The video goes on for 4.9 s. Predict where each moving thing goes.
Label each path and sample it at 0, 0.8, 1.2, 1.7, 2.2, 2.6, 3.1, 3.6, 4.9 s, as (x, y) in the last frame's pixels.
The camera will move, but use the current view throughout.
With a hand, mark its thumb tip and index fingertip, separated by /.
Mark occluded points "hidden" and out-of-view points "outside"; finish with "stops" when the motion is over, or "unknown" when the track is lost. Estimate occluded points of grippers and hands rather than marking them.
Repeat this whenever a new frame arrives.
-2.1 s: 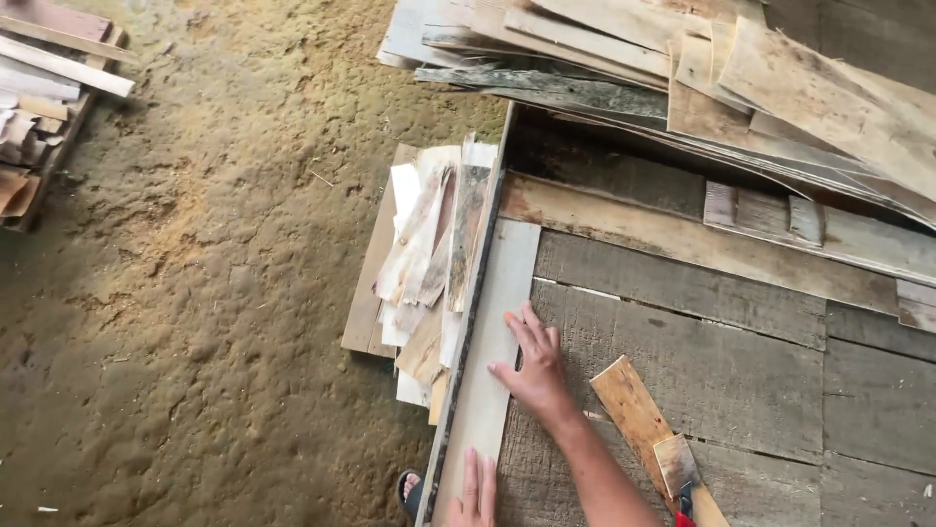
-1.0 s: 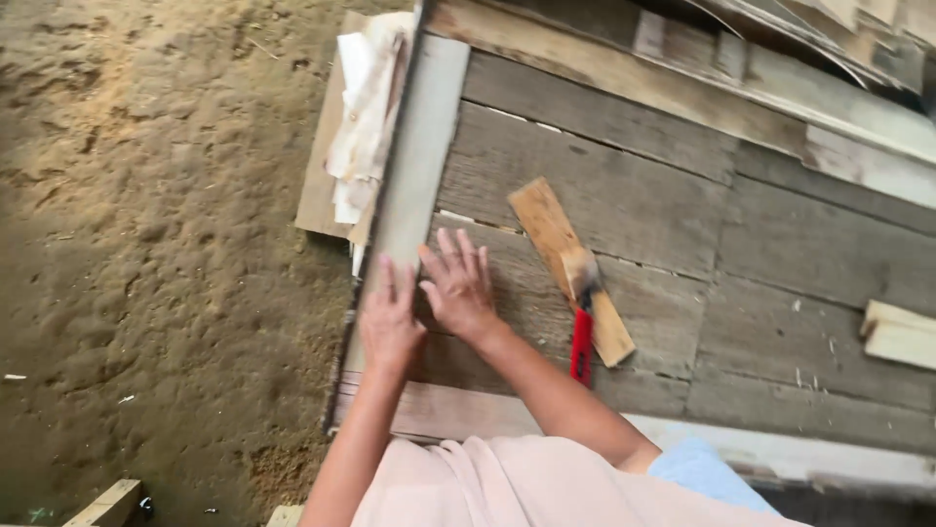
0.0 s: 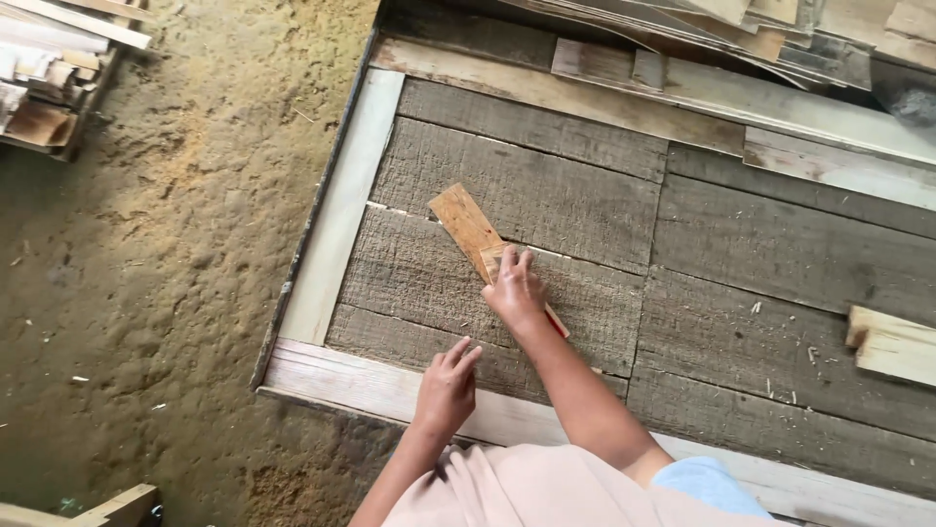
orange-brown wooden board: (491, 256) (564, 471) (719, 510) (931, 492) outside (873, 409) (869, 405) (854, 381) (876, 365)
small square wood piece: (497, 262) (595, 487) outside outside outside outside outside hidden hidden
red utility knife: (548, 315) hidden hidden hidden hidden hidden outside outside hidden
left hand: (470, 370)/(480, 349) (595, 511)/(618, 516) outside outside outside (922, 431)/(920, 437) (923, 426)/(925, 441) (904, 402)/(895, 404) (875, 366)/(888, 343)
right hand: (496, 290)/(510, 248) outside/(609, 485) outside outside outside outside outside outside outside/(919, 342)

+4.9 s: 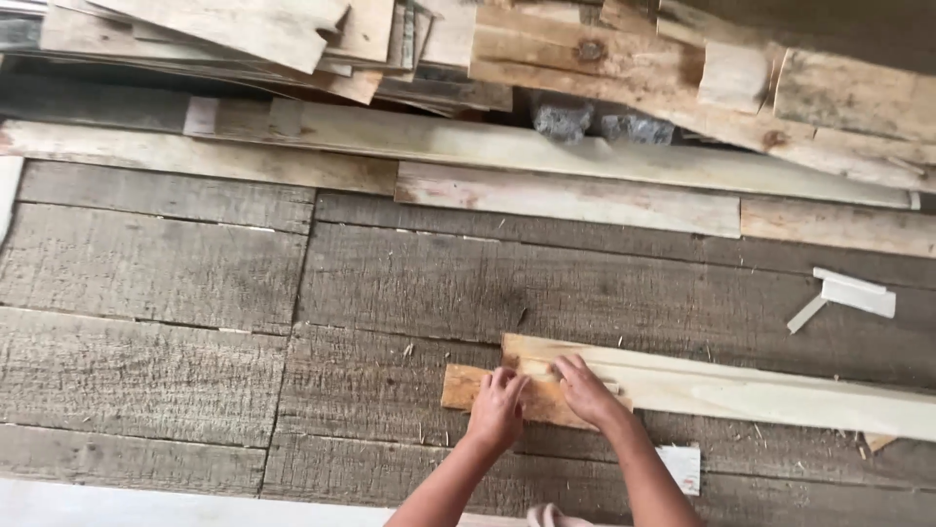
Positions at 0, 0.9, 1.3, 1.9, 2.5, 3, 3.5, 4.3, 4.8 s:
red utility knife: hidden (482, 206) (469, 196) (467, 191) (476, 191) (485, 194) (506, 202) stops
left hand: (510, 403)/(525, 376) (426, 184)/(430, 185) (429, 187)/(437, 189) (427, 183)/(431, 186) (427, 186)/(434, 186) (431, 194)/(431, 188) (430, 195)/(432, 188) (428, 195)/(423, 187) (433, 196)/(423, 185)
right hand: (554, 374)/(546, 373) (479, 211)/(479, 205) (422, 194)/(418, 194) (419, 190)/(425, 197) (435, 191)/(432, 195) (443, 189)/(436, 193) (467, 200)/(463, 201) stops

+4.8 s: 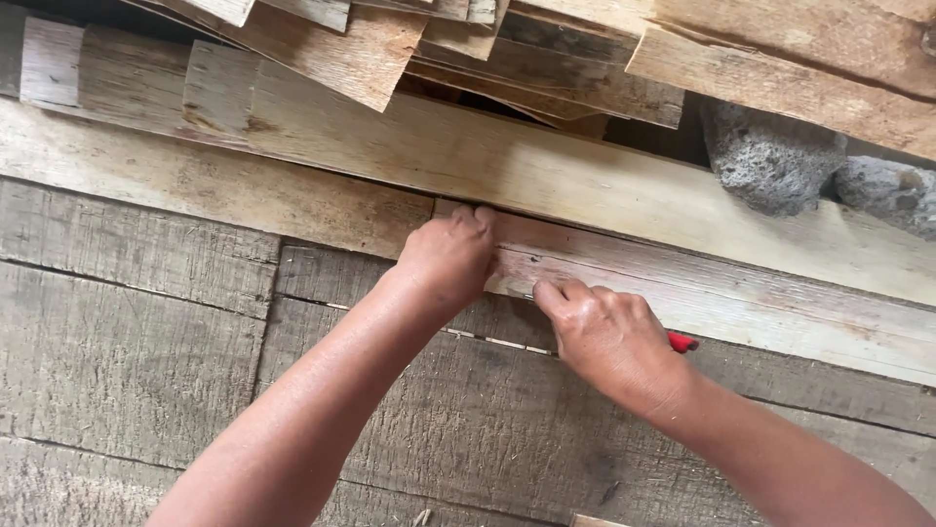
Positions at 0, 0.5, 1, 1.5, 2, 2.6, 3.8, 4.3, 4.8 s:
red utility knife: (643, 331) (648, 333) (667, 338) (723, 348) (726, 352) (753, 353) (820, 367) (825, 365) (883, 378)
left hand: (491, 261)/(476, 237) (488, 262)/(474, 238) (482, 263)/(472, 241) (493, 262)/(476, 237) (566, 281)/(521, 240) (567, 290)/(528, 255) (555, 284)/(520, 255) (660, 305)/(628, 292) (661, 305)/(623, 300)
right hand: (566, 307)/(554, 304) (579, 311)/(563, 307) (594, 313)/(583, 314) (644, 326)/(633, 322) (647, 326)/(623, 319) (671, 326)/(652, 323) (738, 341)/(721, 336) (743, 345)/(724, 339) (819, 358)/(787, 354)

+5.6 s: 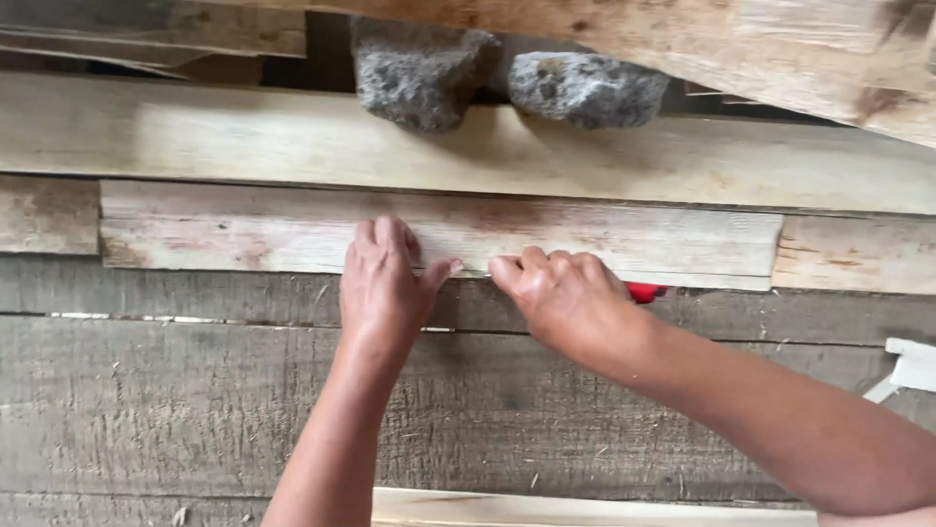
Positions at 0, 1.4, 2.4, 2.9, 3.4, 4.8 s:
red utility knife: (614, 288) (736, 295) (805, 306) (850, 304) (867, 308) (790, 320)
left hand: (451, 269)/(406, 249) (530, 273)/(485, 256) (596, 276)/(556, 250) (600, 276)/(554, 250) (597, 279)/(553, 250) (535, 274)/(565, 252)
right hand: (530, 276)/(517, 275) (650, 280)/(640, 284) (757, 286)/(709, 287) (812, 284)/(761, 289) (814, 284)/(780, 293) (751, 309)/(748, 285)

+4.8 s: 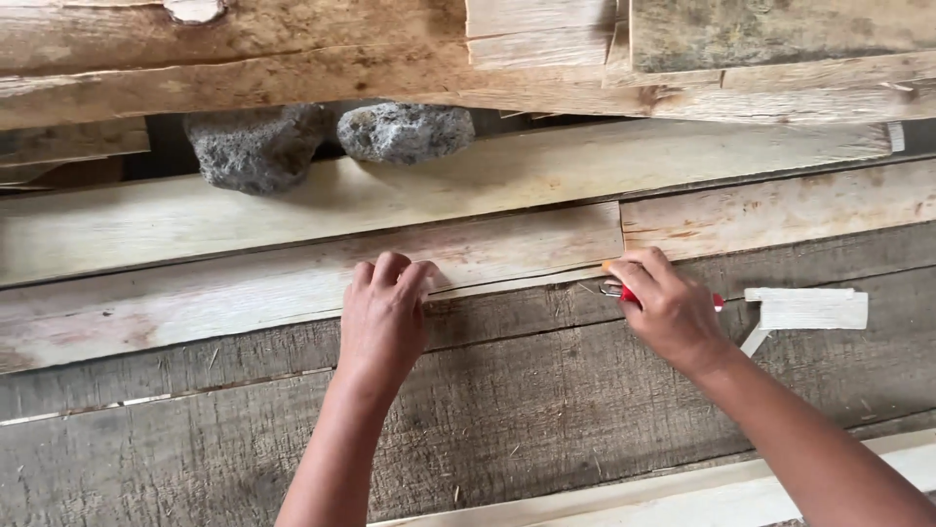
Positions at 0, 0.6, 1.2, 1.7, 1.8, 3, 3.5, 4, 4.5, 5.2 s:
red utility knife: (651, 296) (652, 333) (630, 425) (222, 349) (193, 342) (159, 333) (241, 327) (344, 330) (306, 424) (208, 374)
pinkish-white veneer strip: (300, 284) (306, 285) (328, 276) (281, 302) (276, 298) (287, 286) stops
long thin veneer sliver: (439, 294) (411, 326) (358, 341) hidden hidden (178, 350) (178, 350) (354, 331) (220, 386) (336, 430)
left hand: (408, 302)/(427, 277) (376, 317)/(410, 292) (123, 354)/(118, 320) (32, 359)/(26, 335) (35, 364)/(17, 335) (55, 339)/(20, 327) (67, 335)/(33, 324) outside (46, 348)/(39, 334) (32, 357)/(13, 341)
right hand: (621, 293)/(609, 272) (608, 338)/(605, 338) (573, 437)/(584, 413) (176, 362)/(182, 342) (141, 355)/(149, 338) (101, 346)/(119, 342) (189, 336)/(201, 337) (309, 340)/(315, 327) (294, 449)/(302, 454) (139, 390)/(134, 374)

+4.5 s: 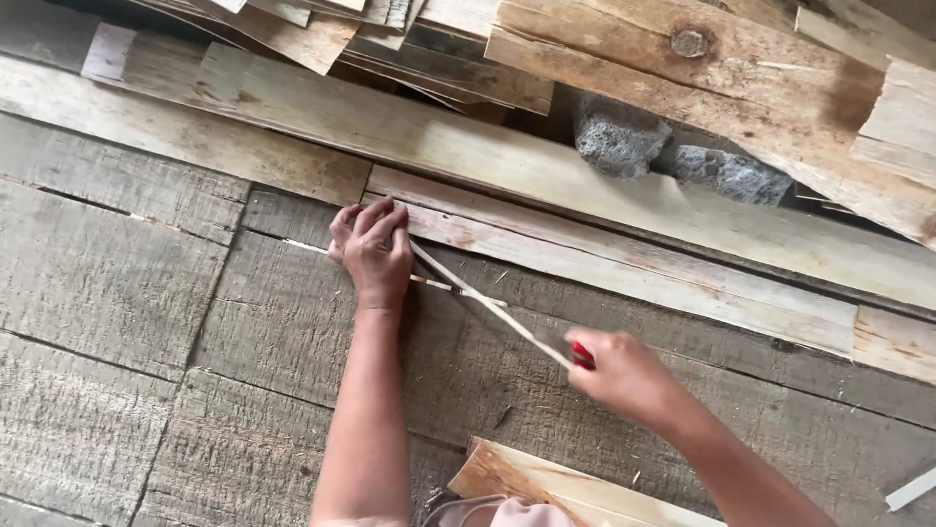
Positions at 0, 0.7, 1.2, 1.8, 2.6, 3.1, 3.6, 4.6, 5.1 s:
red utility knife: (592, 360) (529, 290) (484, 246) (542, 271) (638, 371) (768, 376) (852, 382) (862, 364) (860, 367)
long thin veneer sliver: (490, 306) (524, 387) stops
left hand: (401, 223)/(407, 211) (381, 225)/(386, 208) (388, 224)/(387, 207) (382, 225)/(386, 201) (403, 229)/(415, 215) (491, 283)/(478, 249) (499, 283)/(476, 242) (586, 307)/(579, 268) (580, 299)/(580, 266)
right hand: (573, 375)/(580, 382) (471, 281)/(468, 267) (431, 233)/(424, 230) (498, 250)/(479, 248) (595, 355)/(604, 354) (740, 343)/(773, 315) (841, 363)/(893, 364) (825, 339)/(873, 358) (826, 351)/(860, 365)

